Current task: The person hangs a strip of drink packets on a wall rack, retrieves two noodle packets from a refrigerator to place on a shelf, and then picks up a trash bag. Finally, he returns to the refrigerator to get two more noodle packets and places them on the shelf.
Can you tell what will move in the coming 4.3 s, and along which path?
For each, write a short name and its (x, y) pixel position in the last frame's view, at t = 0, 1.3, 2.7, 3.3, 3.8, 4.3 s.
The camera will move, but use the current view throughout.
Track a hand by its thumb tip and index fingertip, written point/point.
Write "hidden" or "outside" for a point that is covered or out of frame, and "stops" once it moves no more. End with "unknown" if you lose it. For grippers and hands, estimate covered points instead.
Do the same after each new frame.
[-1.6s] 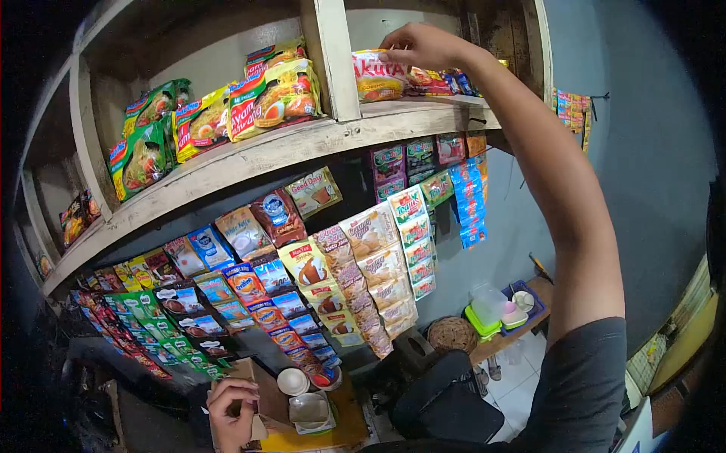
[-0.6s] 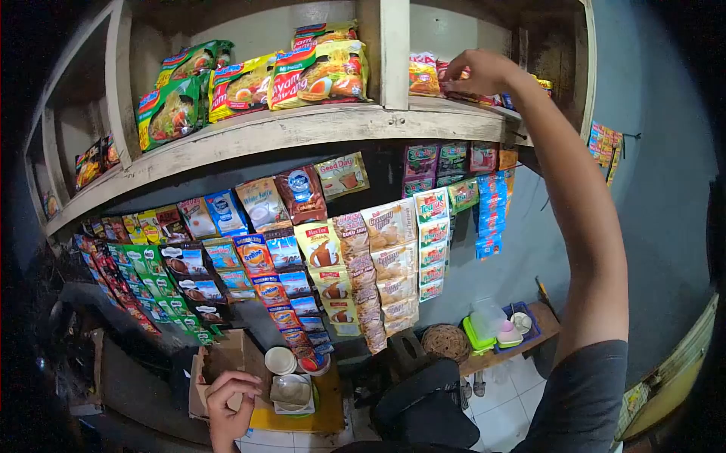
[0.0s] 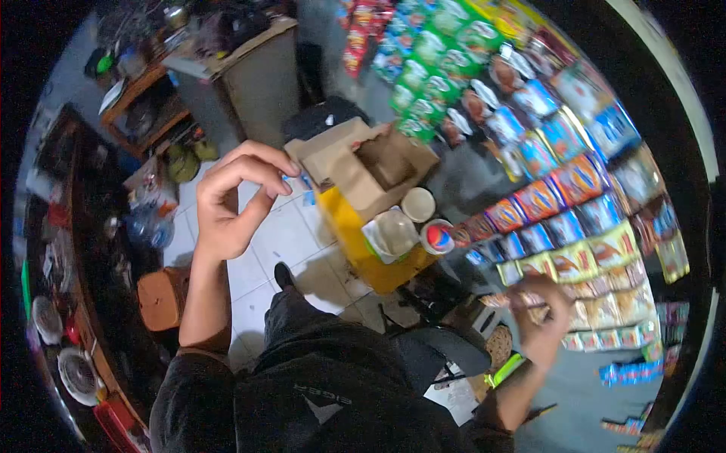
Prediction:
grey refrigerator door: (206, 104) (206, 104) (206, 104) (207, 96) (192, 102) (183, 141)
left hand: (271, 188)/(281, 190) (138, 109)/(139, 99) (160, 69)/(165, 58) (164, 70)/(170, 56) (147, 82)/(152, 78) (140, 107)/(146, 106)
right hand: (512, 298)/(518, 289) (166, 94)/(166, 84) (158, 76)/(169, 61) (168, 73)/(179, 60) (144, 86)/(158, 76) (139, 113)/(138, 130)

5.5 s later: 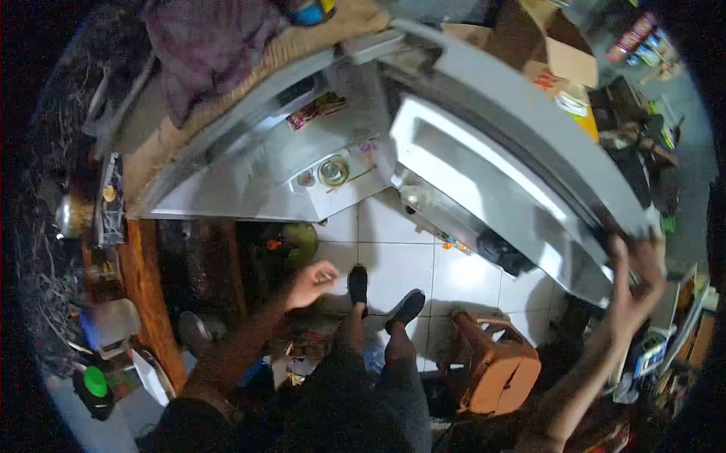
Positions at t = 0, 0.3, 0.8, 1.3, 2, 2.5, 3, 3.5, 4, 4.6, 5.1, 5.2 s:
white and yellow Sakura noodle packet: hidden hidden hidden hidden (312, 137) (337, 172) (348, 171) (352, 181) (364, 266) outside (285, 452) (210, 440)
dark red noodle packet: (303, 116) (303, 116) (303, 116) (303, 116) (303, 116) (303, 116) (303, 113) (301, 131) (313, 261) (380, 439) outside outside
left hand: (337, 283)/(336, 277) (320, 181)/(318, 179) (326, 135)/(315, 128) (327, 114)/(329, 115) (295, 147)/(295, 145) (328, 187)/(329, 185) (294, 119)/(296, 125) (289, 137)/(292, 131) (303, 268)/(311, 255) (346, 429)/(340, 370) outside/(208, 389) (204, 445)/(170, 387)
right hand: (621, 247)/(630, 244) (564, 291)/(581, 277) (373, 242)/(370, 231) (369, 223)/(367, 216) (364, 222)/(364, 213) (350, 157)/(342, 171) (348, 166)/(349, 166) (354, 178)/(351, 176) (381, 266)/(376, 259) outside/(469, 425) outside/(311, 430) outside/(287, 426)

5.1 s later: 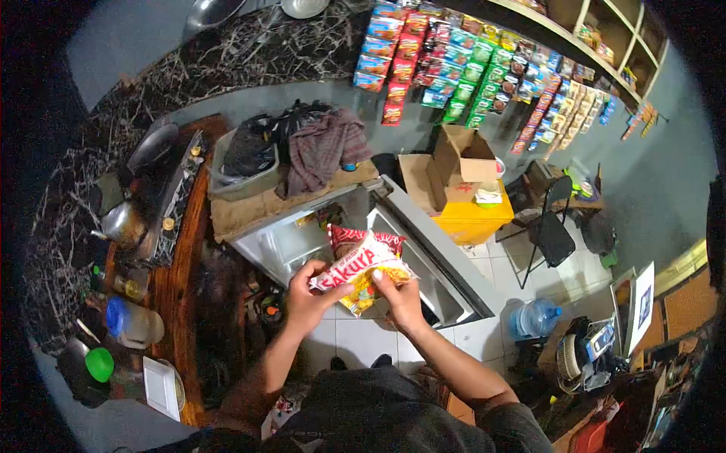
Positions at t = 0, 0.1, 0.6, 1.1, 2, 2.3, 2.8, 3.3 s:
grey refrigerator door: (434, 251) (434, 251) (400, 281) (394, 276) (310, 257) stops
white and yellow Sakura noodle packet: (363, 273) (338, 273) (252, 266) (256, 254) (426, 193) (446, 171) (484, 135) (548, 132)
dark red noodle packet: (365, 241) (357, 241) (378, 242) (392, 263) (517, 224) (524, 197) (546, 167) (591, 172)
left hand: (349, 286)/(331, 269) (327, 286)/(314, 269) (230, 262)/(241, 256) (242, 260)/(247, 250) (418, 198)/(414, 181) (438, 169)/(435, 154) (477, 131)/(479, 124) (548, 132)/(542, 120)
right hand: (374, 273)/(371, 262) (374, 269)/(370, 251) (389, 257)/(434, 227) (409, 276)/(408, 262) (539, 234)/(528, 223) (537, 202)/(532, 196) (556, 172)/(554, 170) (598, 176)/(596, 174)

